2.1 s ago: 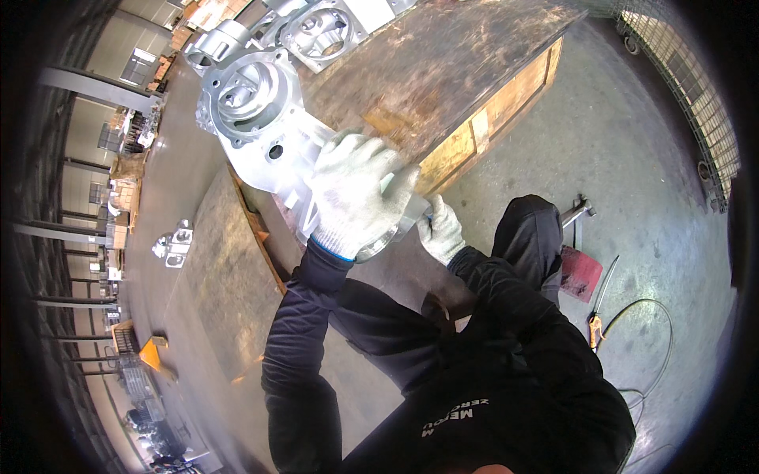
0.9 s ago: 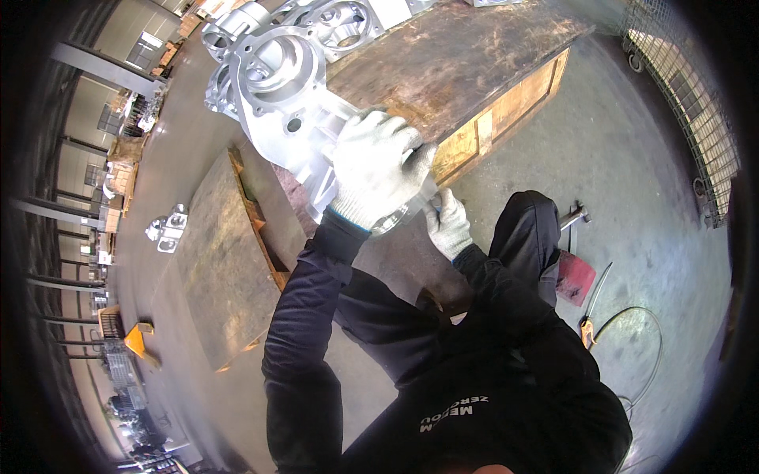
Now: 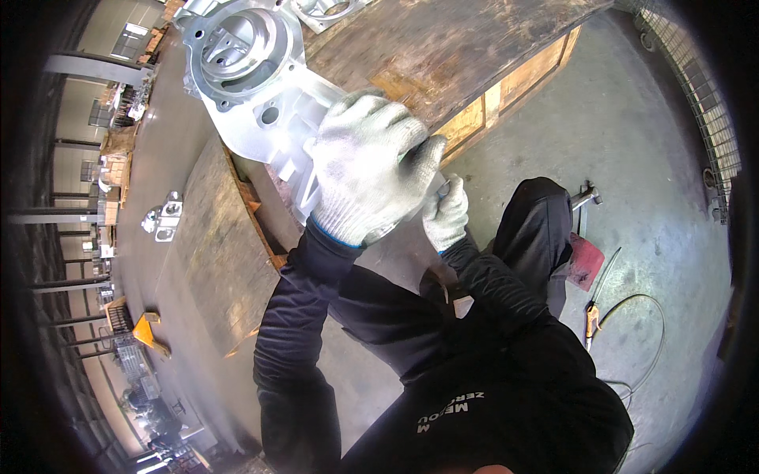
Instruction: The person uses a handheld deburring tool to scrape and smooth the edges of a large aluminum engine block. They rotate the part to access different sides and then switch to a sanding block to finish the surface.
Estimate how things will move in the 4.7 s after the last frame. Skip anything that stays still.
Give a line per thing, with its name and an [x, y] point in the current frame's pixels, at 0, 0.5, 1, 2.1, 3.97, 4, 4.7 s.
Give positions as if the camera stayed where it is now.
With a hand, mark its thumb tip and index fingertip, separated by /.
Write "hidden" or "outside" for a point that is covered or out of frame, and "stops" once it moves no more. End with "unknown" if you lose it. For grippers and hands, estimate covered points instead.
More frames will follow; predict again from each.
large aluminum engine block: [291, 124] [294, 122] [293, 122] [290, 127] [288, 137] [288, 141] [306, 133]
blue-handled deburring tool: hidden hidden hidden hidden [468, 204] [469, 204] [401, 189]
left hand: [427, 146]/[418, 136] [427, 146]/[420, 135] [428, 145]/[418, 140] [432, 139]/[421, 136] [444, 155]/[410, 152] [441, 162]/[405, 160] [396, 232]/[397, 222]
right hand: [430, 197]/[441, 174] [433, 195]/[439, 176] [436, 195]/[440, 175] [410, 214]/[427, 191] [457, 213]/[469, 205] [459, 212]/[470, 205] [393, 190]/[396, 179]

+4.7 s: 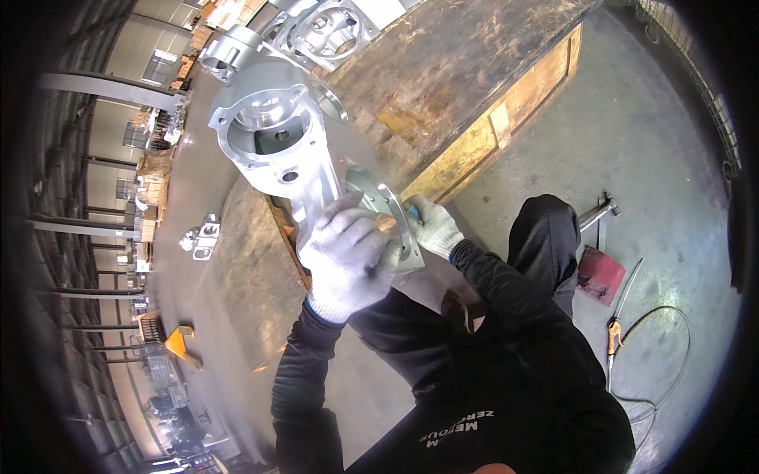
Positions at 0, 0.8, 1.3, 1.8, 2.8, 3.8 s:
large aluminum engine block: [311, 172] [312, 178] [305, 188] [293, 196] [313, 152] [345, 160]
blue-handled deburring tool: [413, 213] [416, 230] [433, 262] [464, 252] [475, 177] [565, 288]
left hand: [389, 251]/[389, 243] [391, 238]/[389, 232] [395, 232]/[391, 226] [393, 236]/[386, 218] [423, 224]/[357, 192] [357, 231]/[330, 212]
right hand: [404, 215]/[408, 205] [407, 232]/[410, 221] [418, 262]/[425, 254] [449, 261]/[456, 245] [435, 191]/[448, 178] [577, 266]/[588, 264]

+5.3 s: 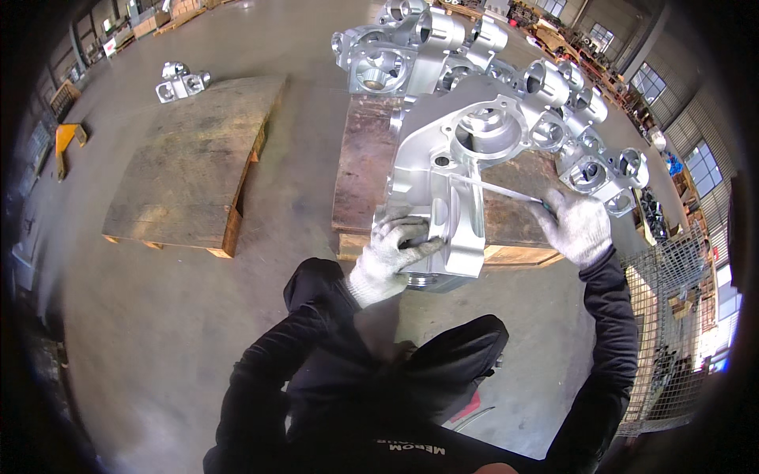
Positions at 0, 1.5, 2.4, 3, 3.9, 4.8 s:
flat metal file: [498, 190] [493, 176] [495, 176] [491, 178] [497, 178] [500, 357]
left hand: [415, 269]/[440, 243] [414, 266]/[444, 244] [412, 264]/[443, 243] [416, 264]/[443, 241] [419, 279]/[439, 240] [436, 169]/[427, 101]
right hand: [537, 208]/[555, 210] [520, 186]/[530, 180] [521, 185]/[534, 183] [513, 188]/[527, 186] [515, 185]/[528, 183] [495, 368]/[485, 373]

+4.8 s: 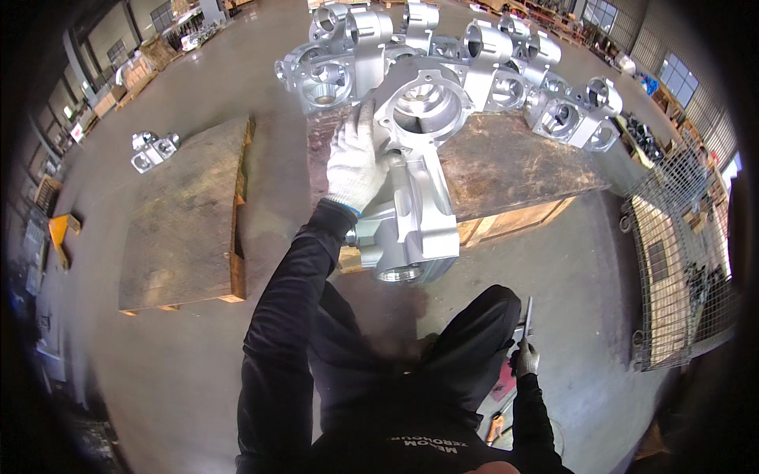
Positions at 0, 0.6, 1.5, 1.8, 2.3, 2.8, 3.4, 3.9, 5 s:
large aluminum engine block: [413, 172] [394, 180] [421, 163] [428, 158] [429, 156] [431, 163] stops
red sanding pad: [504, 382] [504, 382] [504, 382] [504, 382] [512, 367] [588, 279] [517, 280] [509, 304] [459, 301]
left hand: [396, 162]/[364, 101] [380, 182]/[372, 128] [469, 241]/[472, 193] [478, 227]/[493, 185] [480, 238]/[498, 193] [520, 300]/[527, 269] [500, 275]/[494, 252] [503, 281]/[459, 243] [445, 293]/[455, 280]
right hand: [524, 337]/[516, 344] [465, 379]/[471, 380] [447, 391]/[453, 392] [491, 376]/[477, 382] [500, 367]/[492, 366] [563, 310]/[565, 305] [548, 310]/[548, 299] [532, 299]/[501, 288] [438, 319]/[459, 273]

